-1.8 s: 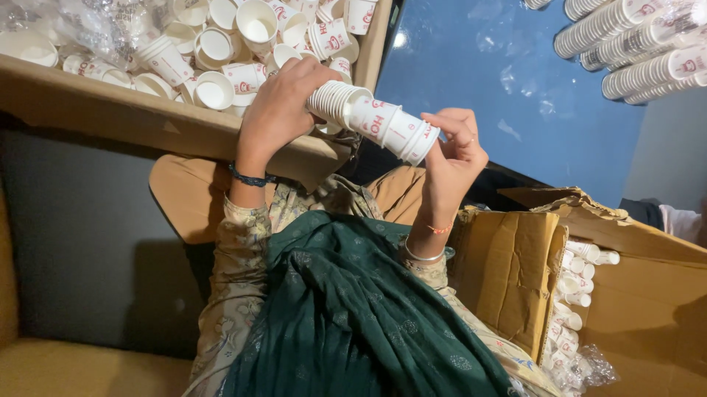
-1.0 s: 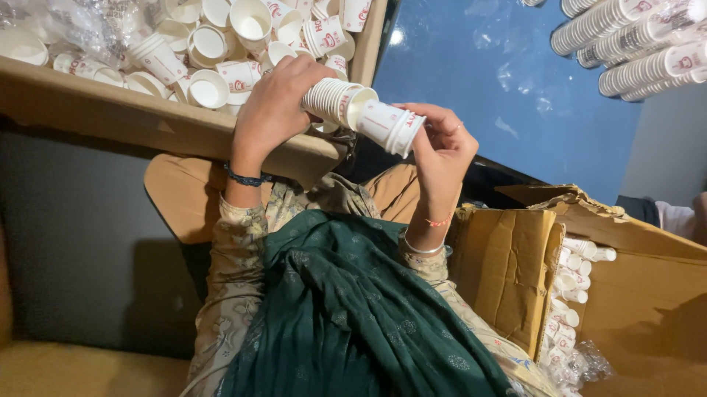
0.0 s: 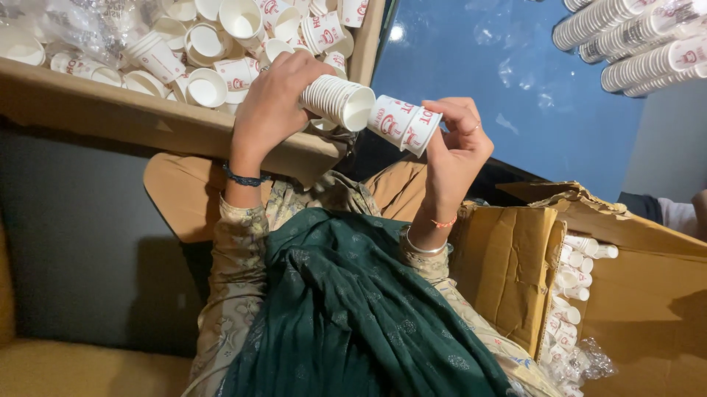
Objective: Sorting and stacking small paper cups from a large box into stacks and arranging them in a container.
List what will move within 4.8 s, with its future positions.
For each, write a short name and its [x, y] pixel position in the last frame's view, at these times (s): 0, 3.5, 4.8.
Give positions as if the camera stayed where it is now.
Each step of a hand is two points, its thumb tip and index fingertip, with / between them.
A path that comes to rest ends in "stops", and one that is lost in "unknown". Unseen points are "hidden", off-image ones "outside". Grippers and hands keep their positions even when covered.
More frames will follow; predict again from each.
tall stack of paper cups: [331, 99] [333, 58] [349, 70]
left hand: [301, 105]/[330, 74] [327, 102]/[311, 54] [326, 107]/[319, 58]
right hand: [422, 116]/[430, 106] outside [437, 60]/[422, 39]

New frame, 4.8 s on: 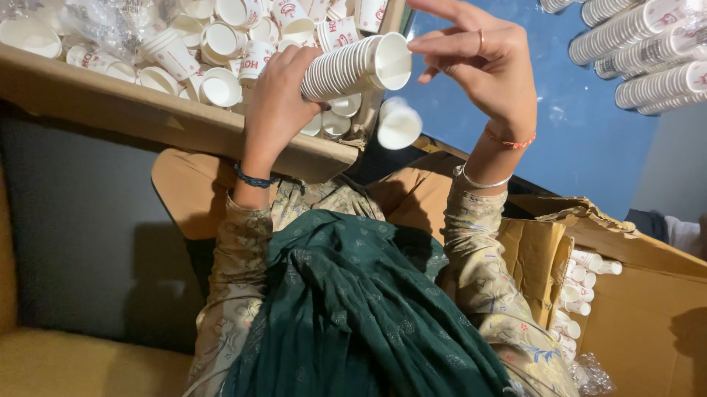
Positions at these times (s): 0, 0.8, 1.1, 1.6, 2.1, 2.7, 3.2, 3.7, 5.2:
tall stack of paper cups: [348, 68] [341, 77] [358, 98] [415, 105] [418, 129] [390, 148] [396, 164] [385, 163] [348, 136]
clear printed plastic sleeve: hidden hidden hidden hidden hidden [327, 66] [323, 87] [321, 81] [314, 100]
left hand: [324, 105]/[318, 55] [322, 95]/[325, 51] [314, 87]/[335, 53] unknown
right hand: [433, 61]/[417, 39] [392, 80]/[398, 12] [392, 101]/[364, 47] [454, 123]/[426, 78] [455, 140]/[432, 102] [425, 163]/[404, 134] [400, 135]/[371, 115] [399, 153]/[378, 129] [375, 158]/[380, 136]

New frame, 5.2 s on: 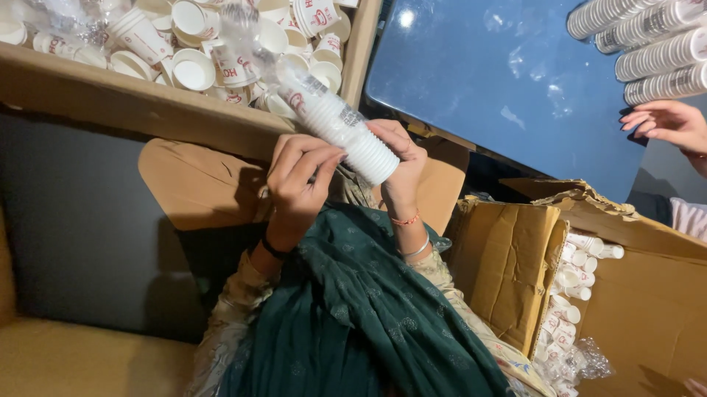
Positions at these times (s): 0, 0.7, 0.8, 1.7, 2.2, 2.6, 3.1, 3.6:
tall stack of paper cups: [337, 125] [298, 68] [301, 68] [349, 60] [338, 74] [333, 47] [426, 88] [483, 68]
clear printed plastic sleeve: [298, 88] [297, 68] [299, 68] [352, 51] [338, 70] [335, 47] [429, 88] [485, 68]
left hand: [339, 151]/[335, 145] [361, 133]/[359, 127] [364, 135]/[357, 126] [358, 99]/[348, 41] [349, 102]/[334, 84] [311, 59]/[294, 49] [361, 85]/[359, 88] [352, 79]/[327, 40]
right hand: [365, 147]/[369, 124] [337, 91]/[344, 61] [343, 88]/[345, 60] [381, 84]/[391, 39] [364, 105]/[350, 57] [394, 97]/[444, 49] [384, 102]/[472, 44] [422, 80]/[456, 49]

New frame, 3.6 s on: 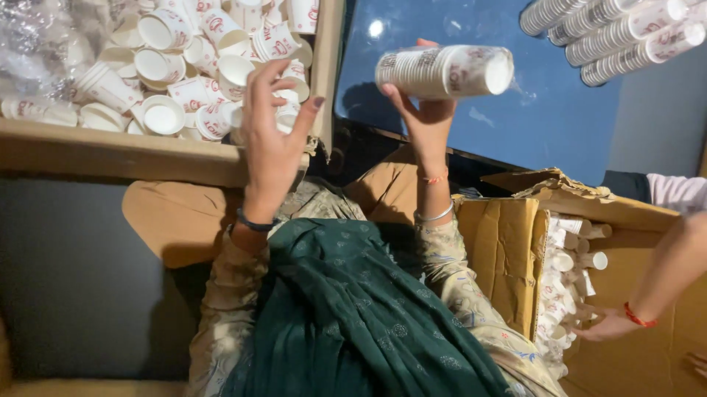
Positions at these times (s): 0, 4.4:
right hand: [387, 89]/[416, 57] [275, 35]/[269, 24]

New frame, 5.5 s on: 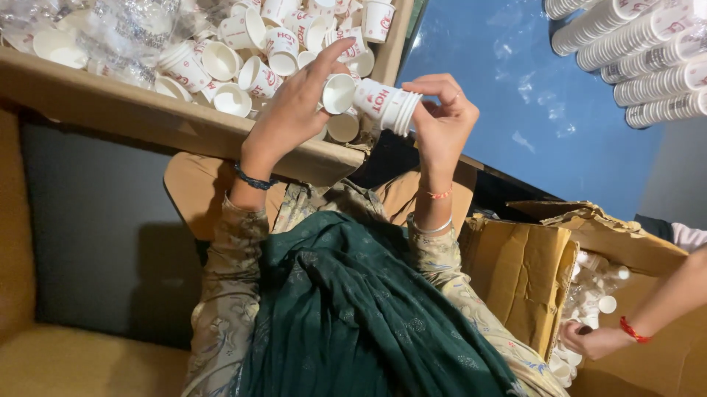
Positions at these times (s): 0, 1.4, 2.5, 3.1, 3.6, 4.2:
small stack of paper cups: [336, 94] [337, 82] [352, 81] [356, 87] [349, 76] [350, 82]
short bunch of nested paper cups: [388, 106] [383, 88] [411, 87] [368, 91] hidden hidden
left hand: [331, 103]/[347, 38] [326, 105]/[346, 48] [342, 97]/[344, 35] [337, 109]/[345, 35] [362, 99]/[340, 31] [356, 107]/[355, 49]
right hand: [410, 94]/[411, 87] [399, 77]/[396, 70] [422, 81]/[415, 61] [372, 79]/[368, 43] [389, 59]/[388, 38] [383, 67]/[392, 54]

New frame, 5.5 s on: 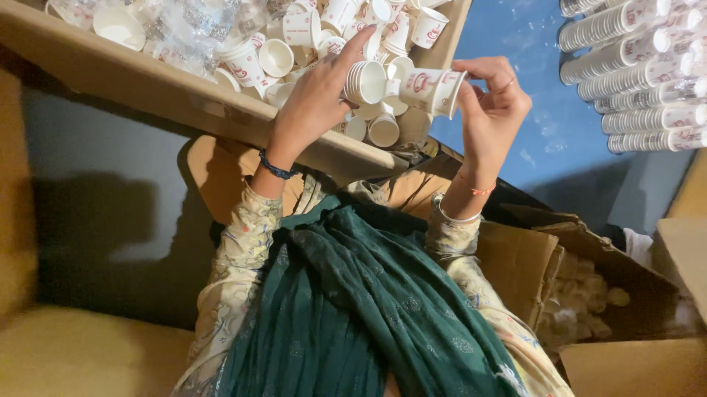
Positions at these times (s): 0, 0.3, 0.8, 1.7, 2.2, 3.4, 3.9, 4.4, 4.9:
small stack of paper cups: [363, 83] [364, 83] [367, 84] [355, 69] [351, 72] [367, 102] stops
few nested paper cups: [432, 90] [409, 87] [440, 87] hidden hidden hidden hidden hidden hidden
left hand: [350, 98]/[368, 26] [343, 96]/[370, 27] [337, 98]/[370, 28] [359, 102]/[352, 35] [362, 97]/[349, 46] [362, 118]/[367, 81] [370, 118]/[368, 78] [366, 117]/[374, 74] [360, 124]/[375, 84]
right hand: [457, 80]/[459, 67] [428, 77]/[425, 67] [446, 78]/[449, 55] [434, 7]/[438, 9] unknown

